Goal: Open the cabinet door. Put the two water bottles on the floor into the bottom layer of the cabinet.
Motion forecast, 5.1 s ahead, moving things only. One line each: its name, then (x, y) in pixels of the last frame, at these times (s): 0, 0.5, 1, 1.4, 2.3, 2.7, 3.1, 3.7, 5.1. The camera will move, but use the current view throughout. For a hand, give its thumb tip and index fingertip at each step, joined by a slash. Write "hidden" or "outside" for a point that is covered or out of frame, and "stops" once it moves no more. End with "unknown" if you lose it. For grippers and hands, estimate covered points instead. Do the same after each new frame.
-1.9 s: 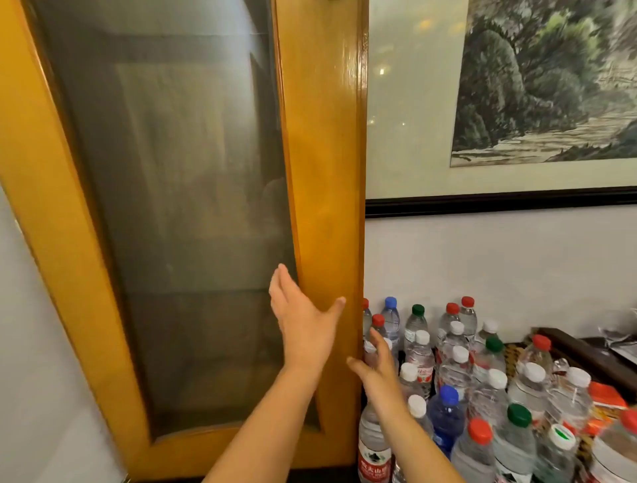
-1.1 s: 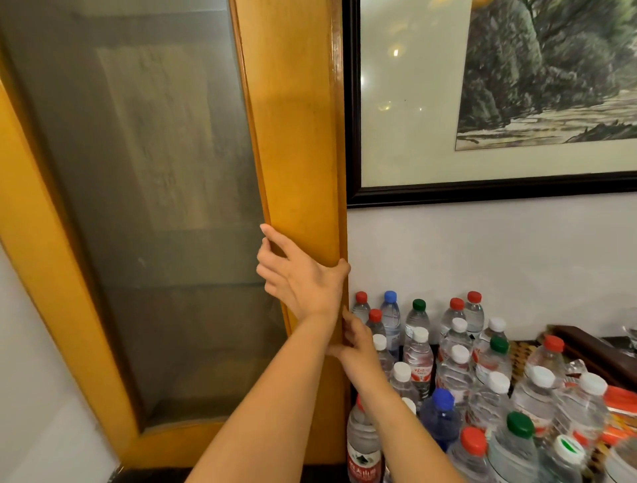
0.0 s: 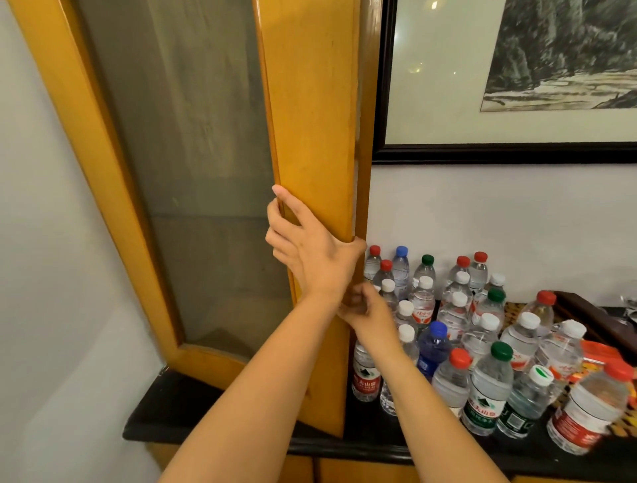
wood-framed glass cabinet door: (219, 174) (214, 187) (166, 234) (109, 246) (40, 259) (52, 257) (89, 384) stops
left hand: (362, 233)/(274, 188) (341, 271)/(235, 206) (91, 442)/outside outside outside outside outside outside outside
right hand: (330, 302)/(342, 293) (300, 353)/(322, 350) outside outside outside outside outside outside outside

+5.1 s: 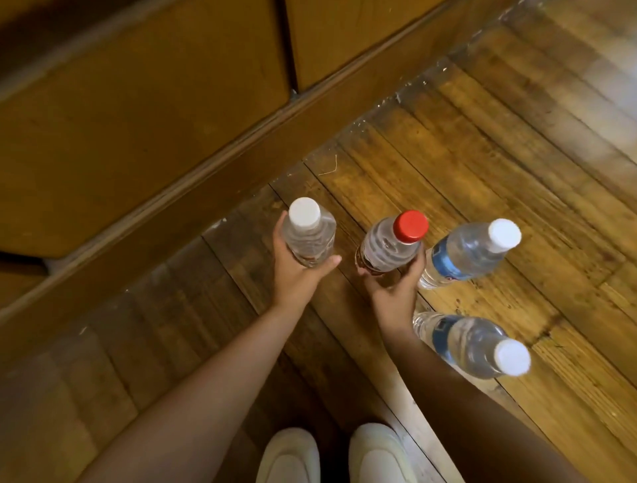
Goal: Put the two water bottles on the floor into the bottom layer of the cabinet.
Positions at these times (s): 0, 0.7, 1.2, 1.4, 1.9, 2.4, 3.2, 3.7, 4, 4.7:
white-capped bottle with orange and white label: (309, 235) (248, 268) hidden hidden hidden hidden hidden hidden hidden hidden
left hand: (339, 261)/(291, 216) (295, 295)/(250, 256) unknown
right hand: (356, 271)/(414, 235) (331, 293)/(382, 249) unknown

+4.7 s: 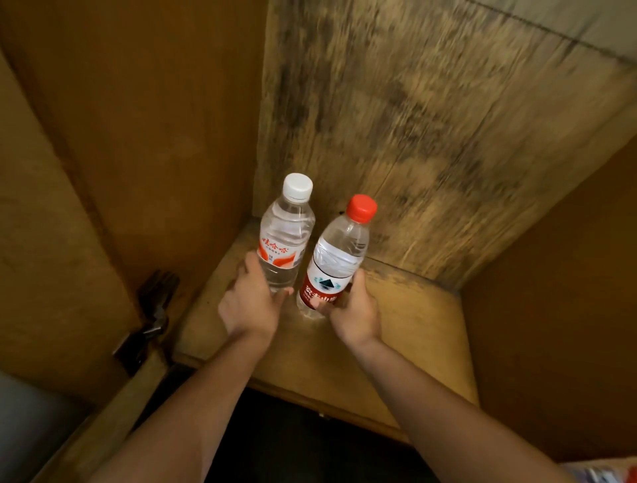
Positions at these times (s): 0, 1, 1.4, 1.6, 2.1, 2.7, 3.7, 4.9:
white-capped bottle with orange and white label: (284, 239) (272, 203) (258, 180) (260, 181) stops
red-capped bottle with red and white label: (335, 259) (314, 217) (297, 202) (299, 198) stops
left hand: (290, 285)/(255, 258) (257, 216)/(276, 237) (252, 198)/(278, 218) (257, 200)/(279, 217) (241, 204)/(266, 217) (265, 227)/(271, 233) outside outside
right hand: (308, 299)/(335, 269) (291, 255)/(316, 231) (279, 233)/(302, 214) (275, 227)/(304, 211) (282, 228)/(304, 207) (295, 249)/(310, 222) unknown

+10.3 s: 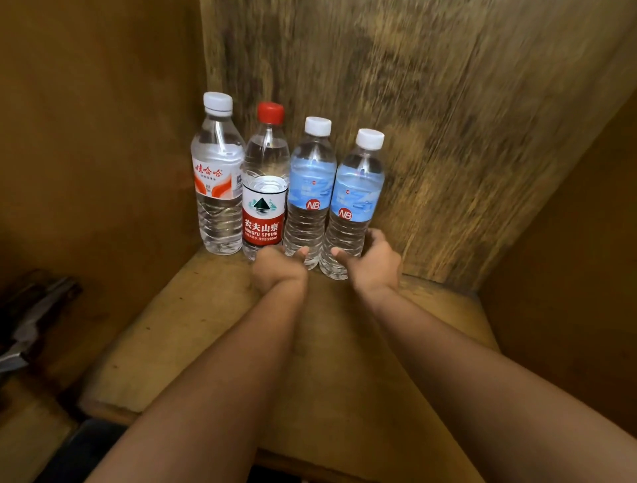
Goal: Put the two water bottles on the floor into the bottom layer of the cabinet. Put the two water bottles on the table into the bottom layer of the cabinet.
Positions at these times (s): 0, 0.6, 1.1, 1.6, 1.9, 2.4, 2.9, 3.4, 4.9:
red-capped bottle with red and white label: outside outside outside outside outside outside outside outside (415, 323)
white-capped bottle with orange and white label: outside outside outside outside outside outside outside outside (546, 379)
left hand: (304, 245)/(288, 251) (314, 242)/(286, 244) (293, 250)/(276, 241) (306, 244)/(278, 249) (343, 258)/(316, 260) (538, 454)/(586, 459) outside outside (433, 389)/(400, 309)
right hand: (331, 247)/(355, 233) (336, 241)/(361, 229) (331, 241)/(358, 233) (335, 254)/(363, 234) (383, 287)/(374, 264) unknown

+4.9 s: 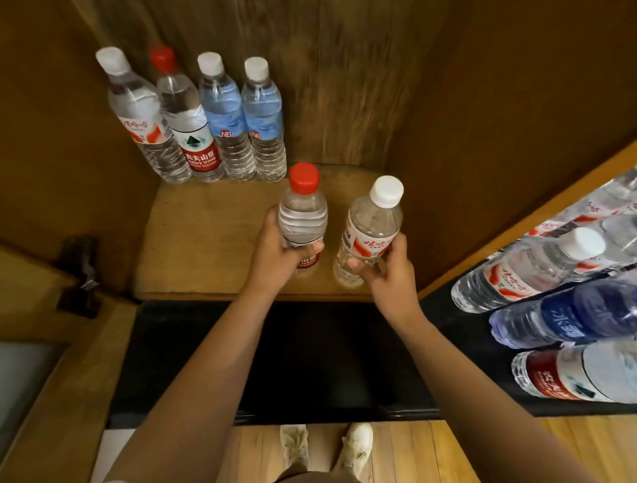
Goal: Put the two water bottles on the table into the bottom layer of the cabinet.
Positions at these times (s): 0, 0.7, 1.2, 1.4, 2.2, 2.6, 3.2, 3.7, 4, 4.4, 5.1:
red-capped bottle with red and white label: (303, 217) (310, 197) (312, 148) (309, 136) (306, 129) (303, 122) stops
white-capped bottle with orange and white label: (367, 232) (365, 208) (355, 149) (350, 138) (345, 129) (341, 123) stops
left hand: (319, 248)/(297, 209) (314, 249)/(289, 222) (311, 196)/(290, 176) (309, 186)/(288, 167) (298, 161)/(310, 158) (296, 151)/(307, 149) (298, 144)/(302, 148) (300, 142)/(303, 151) (297, 142)/(302, 153) (303, 177)/(309, 172) (429, 378)/(449, 383)
right hand: (347, 260)/(373, 228) (339, 250)/(372, 216) (340, 188)/(364, 164) (334, 175)/(356, 152) (351, 148)/(347, 154) (350, 135)/(345, 146) (351, 141)/(355, 135) (343, 141)/(351, 134) (341, 141)/(350, 136) (351, 187)/(353, 177) (467, 426)/(464, 415)

